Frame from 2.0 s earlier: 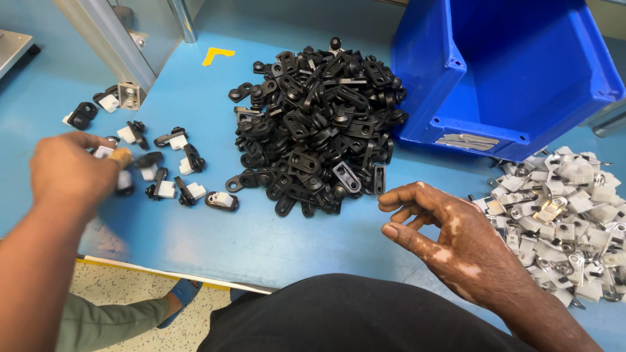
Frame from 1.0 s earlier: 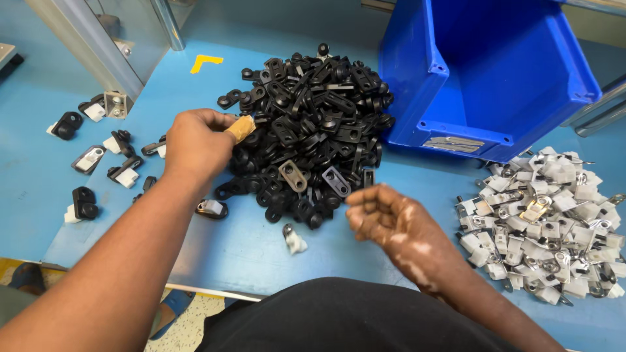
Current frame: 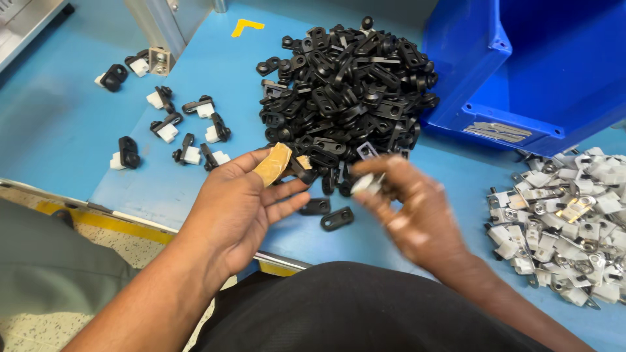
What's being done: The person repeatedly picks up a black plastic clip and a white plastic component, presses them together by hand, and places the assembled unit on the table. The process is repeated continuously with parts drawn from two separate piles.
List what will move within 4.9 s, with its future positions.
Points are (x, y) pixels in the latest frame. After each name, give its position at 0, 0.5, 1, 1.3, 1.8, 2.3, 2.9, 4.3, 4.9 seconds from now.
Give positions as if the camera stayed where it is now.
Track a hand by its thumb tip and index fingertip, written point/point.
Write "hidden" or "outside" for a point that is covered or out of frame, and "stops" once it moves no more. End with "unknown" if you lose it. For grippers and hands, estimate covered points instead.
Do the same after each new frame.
black plastic clip: (298, 171) (405, 162) (417, 122) (460, 154) (471, 149) (485, 124) (440, 80) (545, 90) (156, 92)
white plastic component with metal tab: (367, 185) (444, 143) (453, 126) (474, 122) (511, 118) (549, 97) (502, 86) (515, 124) (237, 115)
left hand: (270, 180)/(286, 152) (380, 155)/(402, 146) (381, 137)/(411, 143) (438, 133)/(453, 112) (452, 130)/(448, 103) (483, 77)/(481, 71) (419, 71)/(418, 45) (473, 120)/(495, 55) (173, 104)/(160, 88)
right hand: (353, 199)/(355, 179) (452, 145)/(463, 117) (450, 145)/(470, 109) (469, 142)/(471, 110) (482, 129)/(544, 86) (515, 105)/(569, 79) (464, 79)/(474, 80) (447, 155)/(549, 109) (409, 209)/(429, 192)

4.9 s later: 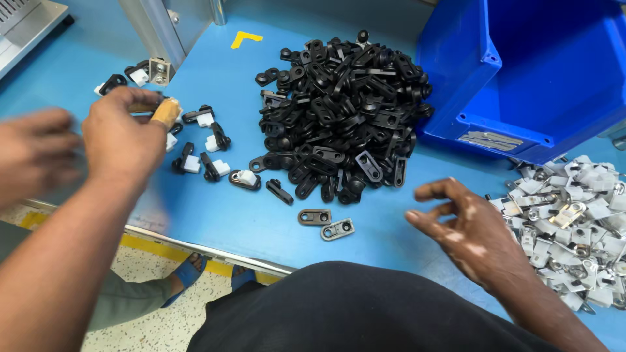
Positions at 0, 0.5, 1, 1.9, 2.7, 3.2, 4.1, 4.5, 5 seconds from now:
black plastic clip: (156, 102) (124, 111) stops
white plastic component with metal tab: (251, 124) (122, 121) stops
black plastic clip: hidden hidden (283, 190) (430, 172) (482, 132) hidden hidden outside (620, 156)
white plastic component with metal tab: hidden hidden (440, 200) (450, 153) (509, 118) outside outside outside (599, 189)
left hand: (173, 114)/(160, 98) (279, 198)/(287, 170) (292, 190)/(289, 178) (395, 150)/(417, 162) (453, 137)/(471, 84) (594, 149)/(601, 119) outside outside (552, 167)/(550, 109)
right hand: (408, 216)/(426, 199) (478, 214)/(484, 197) (429, 201)/(438, 193) (448, 175)/(453, 144) (501, 144)/(530, 99) outside outside (622, 262)/outside (547, 231)/outside

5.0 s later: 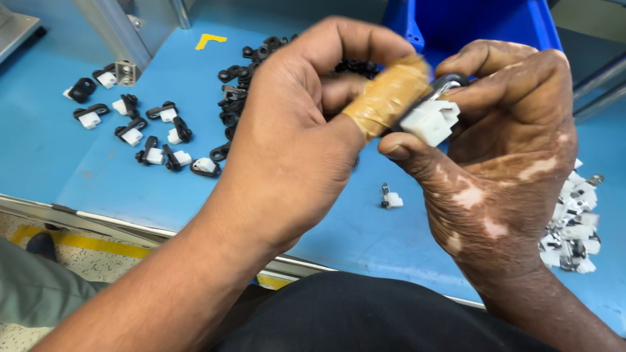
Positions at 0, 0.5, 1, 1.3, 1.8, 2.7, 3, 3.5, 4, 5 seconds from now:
black plastic clip: (438, 90) (209, 150) hidden hidden hidden hidden hidden hidden hidden hidden
white plastic component with metal tab: (430, 120) (218, 165) hidden hidden hidden hidden hidden hidden hidden hidden
black plastic clip: (294, 207) (294, 207) (294, 207) (294, 207) (294, 207) (302, 206) (324, 189) (377, 166) (378, 139) (394, 120)
white plastic component with metal tab: (391, 198) hidden hidden hidden hidden (390, 197) (398, 183) (405, 148) (415, 120) (415, 115)
assembled black and white clip: (177, 158) (171, 149) (165, 141) hidden hidden hidden hidden hidden hidden hidden
assembled black and white clip: (205, 167) (199, 152) (193, 138) hidden hidden hidden hidden hidden hidden hidden
left hand: (395, 106)/(395, 60) (208, 161)/(203, 139) (165, 163)/(133, 113) (120, 131)/(81, 90) (90, 104)/(42, 84) (309, 213)/(305, 196) (328, 196)/(314, 178) (357, 148)/(370, 145) (352, 149)/(376, 150) (375, 112)/(393, 124)
right hand: (388, 157)/(459, 110) (249, 196)/(255, 147) (193, 144)/(178, 104) (113, 108)/(95, 78) (124, 75)/(132, 54) (383, 209)/(400, 198) (390, 201)/(391, 178) (404, 153)/(406, 136) (418, 134)/(420, 111) (420, 127)/(417, 104)

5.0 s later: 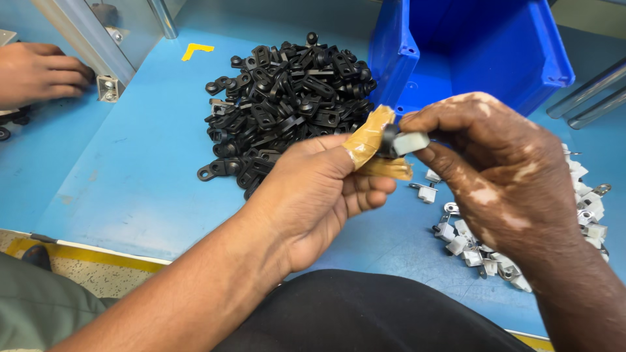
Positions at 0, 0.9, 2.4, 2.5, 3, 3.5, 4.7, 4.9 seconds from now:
black plastic clip: (388, 141) (365, 163) (574, 130) (592, 128) (495, 145) (284, 154) (75, 154) (75, 154)
white plastic component with metal tab: (410, 143) hidden hidden hidden hidden (289, 165) (60, 157) (60, 157)
black plastic clip: (263, 217) (263, 217) (263, 217) (263, 217) (263, 217) (263, 217) (358, 181) (380, 181)
white plastic component with metal tab: (426, 194) (426, 194) (426, 194) (426, 194) (426, 194) hidden (394, 173) (406, 158)
left hand: (367, 136)/(387, 148) (373, 127)/(376, 110) (474, 106)/(487, 57) (499, 100)/(493, 67) (436, 115)/(449, 92) (263, 165)/(270, 143) (346, 177)/(363, 157) (367, 162)/(379, 156)
right hand: (416, 154)/(412, 130) (386, 143)/(434, 94) (503, 134)/(532, 116) (504, 141)/(537, 116) (429, 170)/(495, 128) (361, 218)/(373, 177) (405, 174)/(391, 155) (406, 168)/(406, 127)

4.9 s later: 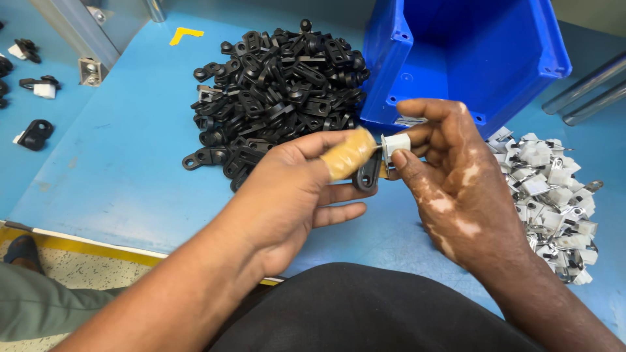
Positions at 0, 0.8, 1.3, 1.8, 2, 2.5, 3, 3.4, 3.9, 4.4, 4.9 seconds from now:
black plastic clip: (368, 171) (366, 131) (390, 131) (422, 100) (416, 117) hidden (407, 127) (448, 111) hidden (382, 108) (373, 112)
white plastic component with metal tab: (395, 148) (391, 134) (409, 101) (449, 91) (455, 91) (503, 81) (419, 127) (440, 135) (432, 139) (403, 137) (396, 142)
left hand: (354, 151)/(368, 146) (351, 136)/(364, 145) (365, 122)/(375, 75) (402, 91)/(411, 62) (392, 112)/(387, 88) (411, 88)/(407, 44) (405, 93)/(405, 66) (405, 115)/(423, 76) (390, 132)/(410, 90) (375, 133)/(388, 109) (357, 149)/(373, 116)
right hand: (394, 158)/(396, 115) (398, 149)/(397, 122) (405, 127)/(425, 89) (427, 115)/(481, 69) (419, 106)/(483, 69) (454, 87)/(468, 67) (403, 138)/(426, 109) (403, 164)/(459, 119) (397, 165)/(456, 122) (382, 162)/(431, 123) (375, 165)/(416, 128)

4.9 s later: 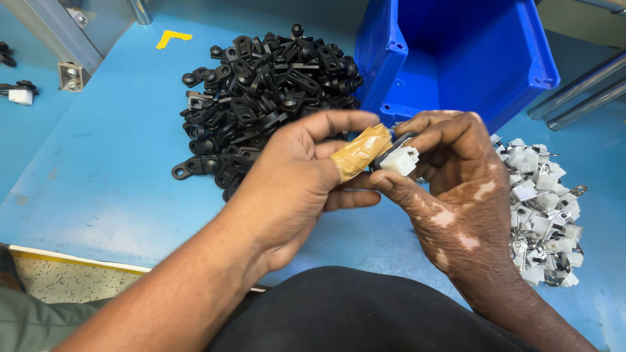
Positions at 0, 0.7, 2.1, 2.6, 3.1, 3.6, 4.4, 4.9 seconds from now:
black plastic clip: (391, 150) (20, 140) stops
white plastic component with metal tab: (400, 161) (10, 142) hidden hidden hidden hidden hidden hidden
black plastic clip: hidden hidden (372, 146) (396, 137) (407, 146) (425, 116) (384, 141) (432, 101)
white plastic component with metal tab: hidden (423, 175) (398, 152) (416, 106) (442, 119) (490, 119) (405, 132) (426, 134)
left hand: (356, 163)/(371, 130) (138, 118)/(125, 93) (351, 150)/(373, 157) (365, 137)/(378, 85) (392, 138)/(392, 109) (397, 107)/(398, 74) (397, 94)/(393, 57) (396, 125)/(401, 83)
right hand: (375, 181)/(415, 143) (417, 189)/(421, 171) (402, 167)/(408, 139) (412, 136)/(428, 101) (419, 136)/(465, 92) (442, 118)/(463, 104) (395, 142)/(427, 111) (395, 157)/(449, 120)

